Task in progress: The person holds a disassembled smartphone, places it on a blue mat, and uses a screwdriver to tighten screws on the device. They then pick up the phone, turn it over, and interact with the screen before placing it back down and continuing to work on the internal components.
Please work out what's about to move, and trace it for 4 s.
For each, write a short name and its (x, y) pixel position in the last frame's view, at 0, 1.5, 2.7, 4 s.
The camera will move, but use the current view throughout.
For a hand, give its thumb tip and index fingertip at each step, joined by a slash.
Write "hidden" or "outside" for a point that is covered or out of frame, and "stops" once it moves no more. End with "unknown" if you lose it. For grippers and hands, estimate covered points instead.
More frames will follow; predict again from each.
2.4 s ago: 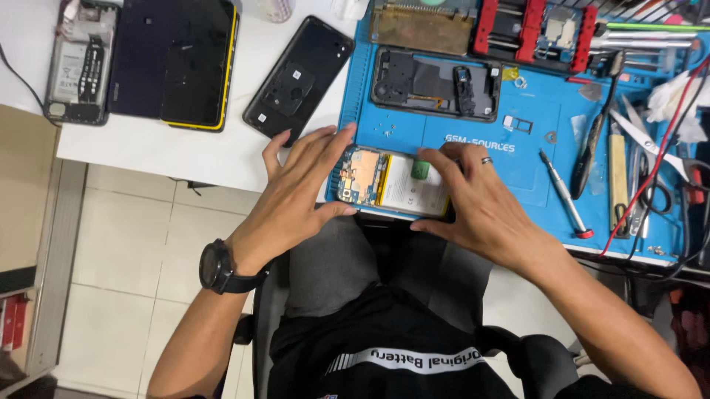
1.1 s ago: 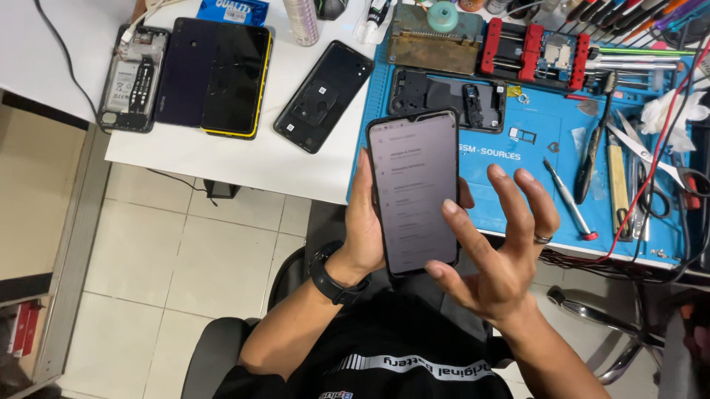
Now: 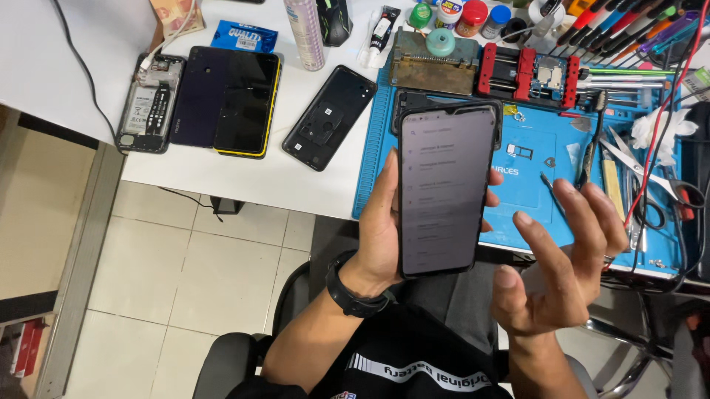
disassembled smartphone with exposed battery: (444, 190) (416, 203) (412, 194) (399, 194)
left hand: (392, 157)/(483, 155) (364, 178)/(440, 167) (362, 168)/(451, 161) (344, 188)/(425, 163)
right hand: (509, 277)/(519, 224) (427, 249)/(447, 179) (517, 251)/(516, 222) (451, 267)/(437, 246)

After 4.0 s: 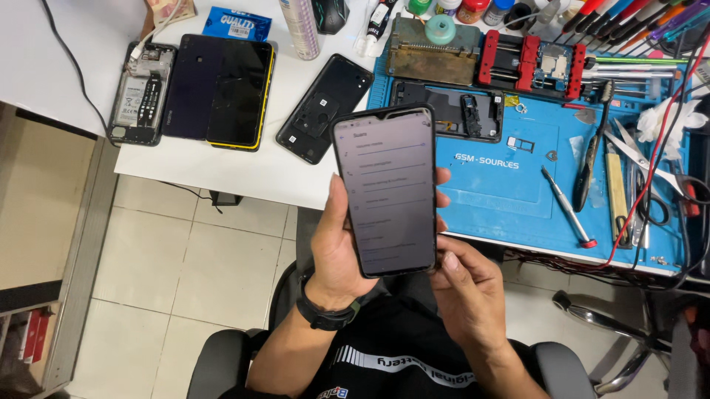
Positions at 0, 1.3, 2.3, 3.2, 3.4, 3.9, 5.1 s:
disassembled smartphone with exposed battery: (389, 193) (341, 263) (445, 203) stops
silver screwdriver with red cap: (568, 207) (568, 207) (568, 207) (568, 207) (568, 207) (568, 207) (611, 167)
left hand: (335, 185)/(422, 158) (283, 279)/(380, 218) (380, 182)/(381, 169) (397, 146)/(394, 147) (331, 187)/(332, 185) (203, 278)/(200, 273) (408, 247)/(409, 259)
right hand: (448, 265)/(434, 243) (456, 306)/(396, 275) (461, 242)/(465, 187) (461, 239)/(475, 189) (445, 226)/(450, 186) (378, 267)/(387, 254) (609, 171)/(605, 153)

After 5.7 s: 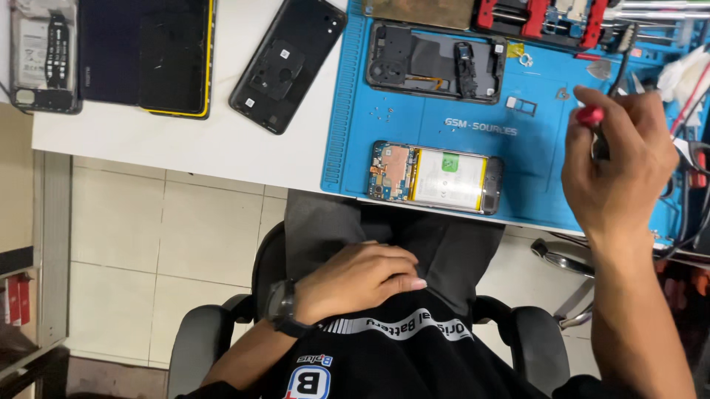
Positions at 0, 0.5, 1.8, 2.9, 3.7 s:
silver screwdriver with red cap: (595, 133) (553, 183) (559, 168) (564, 182) (564, 182)
black plastic motherboard cover: (276, 74) (276, 76) (317, 110) (392, 172) (395, 175)
left hand: (421, 287)/(408, 286) (302, 112)/(262, 66) (334, 157)/(312, 38) (370, 202)/(368, 193) (375, 201)/(376, 195)
right hand: (592, 115)/(580, 98) (540, 180)/(548, 155) (541, 183)/(552, 160) (400, 206)/(397, 161) (404, 210)/(393, 162)

